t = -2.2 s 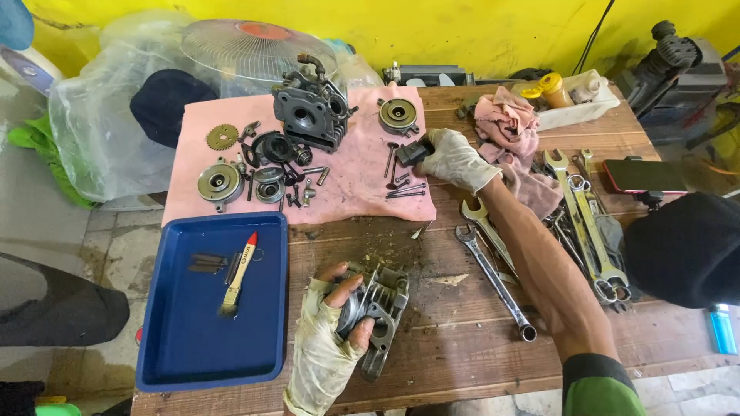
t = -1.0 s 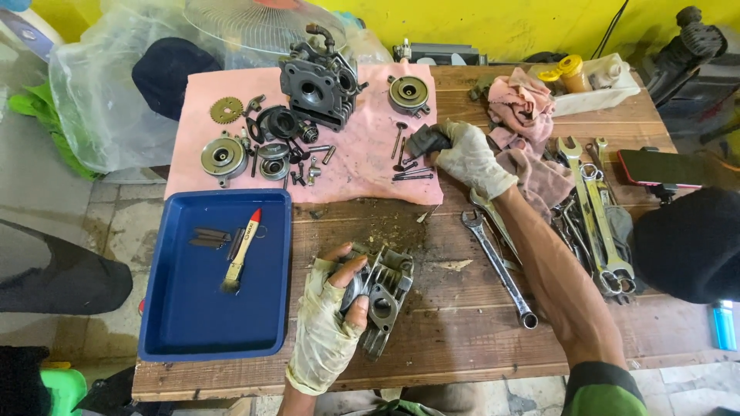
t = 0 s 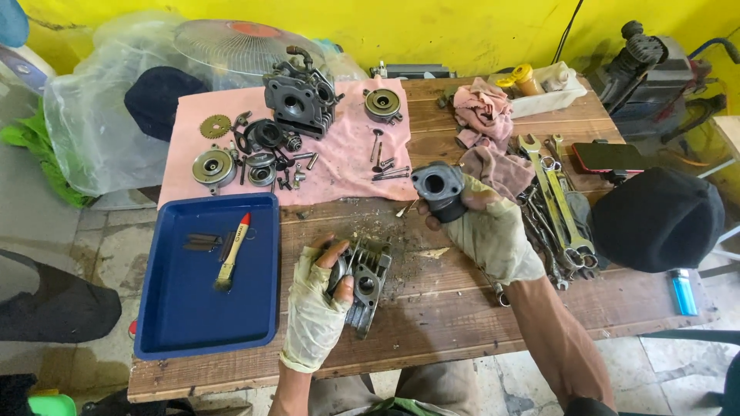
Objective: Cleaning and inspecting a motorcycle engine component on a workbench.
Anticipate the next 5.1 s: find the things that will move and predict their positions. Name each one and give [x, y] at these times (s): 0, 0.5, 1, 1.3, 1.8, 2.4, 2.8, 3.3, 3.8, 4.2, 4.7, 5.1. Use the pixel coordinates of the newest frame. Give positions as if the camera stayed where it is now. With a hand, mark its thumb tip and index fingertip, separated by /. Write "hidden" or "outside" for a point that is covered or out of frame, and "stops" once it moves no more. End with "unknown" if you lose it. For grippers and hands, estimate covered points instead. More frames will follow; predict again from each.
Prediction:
finned metal cylinder head: [362, 284] [358, 286] [359, 269] [361, 265] [366, 263] [362, 267] [362, 264] [364, 259] [368, 260] stops
grey intake manifold with black rubber collar: [441, 190] [392, 279] [374, 301] [377, 298] [384, 300] [398, 275] [401, 275] [382, 295] [381, 299] [371, 307] [364, 313] [350, 314]
left hand: [345, 273]/[345, 243] [337, 275]/[347, 245] [364, 346]/[361, 257] [381, 332]/[362, 257] [371, 332]/[363, 252] [376, 297]/[348, 241] [380, 312]/[364, 257] [384, 301]/[359, 252] [387, 287]/[361, 255] [381, 295]/[364, 256] [360, 292]/[351, 247] [320, 270]/[331, 245]
right hand: [465, 198]/[430, 176] [418, 304]/[406, 254] [391, 326]/[384, 280] [385, 327]/[393, 283] [389, 328]/[399, 285] [429, 277]/[414, 258] [432, 291]/[431, 270] [389, 331]/[398, 280] [414, 262]/[396, 236] [402, 274]/[385, 252] [405, 291]/[396, 273] [404, 290]/[398, 273]

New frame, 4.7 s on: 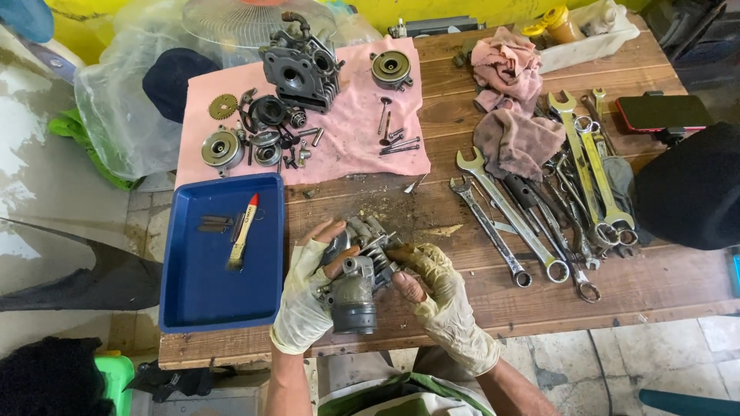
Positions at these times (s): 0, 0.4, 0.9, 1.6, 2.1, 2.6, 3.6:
long thin bolt: [400, 143] [400, 143] [400, 143] [400, 143] [402, 145] [388, 178] hidden
left hand: [349, 276]/[339, 230] [311, 254]/[324, 227] [330, 263]/[344, 248] [329, 259]/[336, 235] [336, 270]/[329, 236] [327, 264]/[325, 231] unknown
right hand: [396, 276]/[391, 256] [396, 274]/[392, 255] [395, 273]/[391, 256] [421, 145]/[416, 133] [419, 144]/[418, 139] [411, 165]/[403, 160] [299, 270]/[333, 277]

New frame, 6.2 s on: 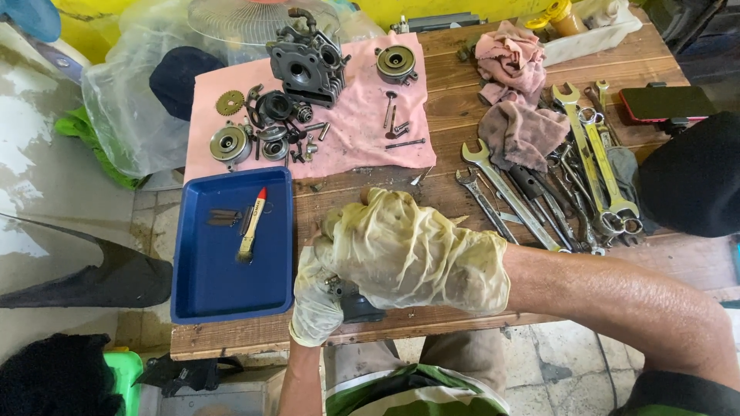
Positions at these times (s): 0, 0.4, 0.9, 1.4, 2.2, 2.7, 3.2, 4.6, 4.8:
finned metal cylinder head: hidden hidden hidden hidden [360, 267] [370, 240] [365, 251] [355, 252] [356, 254]
right hand: [364, 191]/[350, 214] [377, 201]/[355, 207] [355, 190]/[357, 204] [357, 224]/[360, 195] [347, 253]/[337, 245] [405, 231]/[392, 218] [361, 252]/[338, 245] [342, 263]/[345, 258] [344, 259]/[335, 270]

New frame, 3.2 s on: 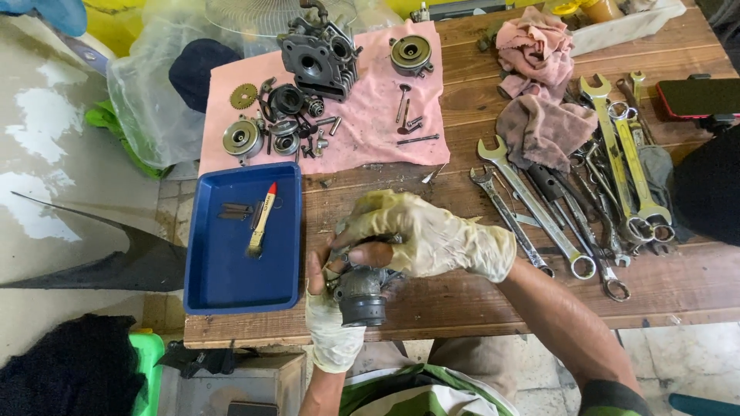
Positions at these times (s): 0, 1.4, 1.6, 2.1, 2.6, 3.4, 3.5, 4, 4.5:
left hand: [314, 259]/[334, 239] [353, 285]/[321, 263] [370, 290]/[315, 263] [372, 286]/[316, 259] [379, 286]/[316, 261] [358, 283]/[315, 263] [359, 285]/[313, 261] [324, 279]/[322, 255] [351, 282]/[325, 262]
right hand: [354, 255]/[334, 246] [334, 267]/[339, 260] [336, 262]/[328, 272] [334, 265]/[336, 262] [335, 263]/[337, 265] [339, 268]/[342, 259] [339, 264]/[332, 265] [337, 266]/[343, 264] [333, 275]/[343, 264]

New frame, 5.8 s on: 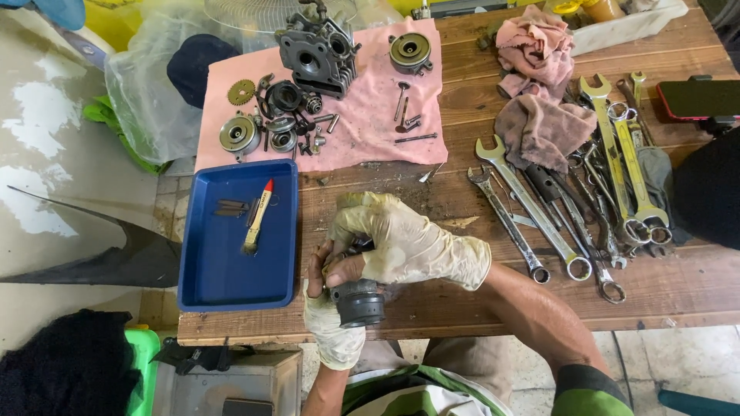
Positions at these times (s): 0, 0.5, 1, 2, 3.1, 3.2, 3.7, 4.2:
left hand: [347, 281]/[317, 262] [338, 283]/[319, 260] [368, 283]/[313, 263] [329, 280]/[324, 257] [339, 281]/[321, 258] [356, 278]/[317, 261] [354, 281]/[315, 262] [343, 285]/[319, 262]

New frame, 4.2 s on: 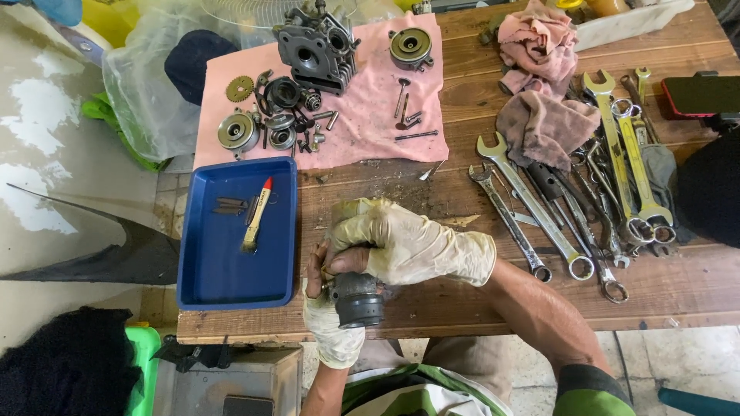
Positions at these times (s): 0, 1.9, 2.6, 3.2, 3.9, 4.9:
left hand: [342, 284]/[317, 261] [350, 279]/[331, 267] [307, 275]/[327, 256] [350, 240]/[355, 225] [339, 275]/[338, 258] [346, 274]/[333, 256]
right hand: [330, 265]/[326, 267] [331, 266]/[310, 278] [331, 264]/[336, 256] [334, 268]/[335, 261] [331, 266]/[336, 266] [329, 271]/[321, 266]

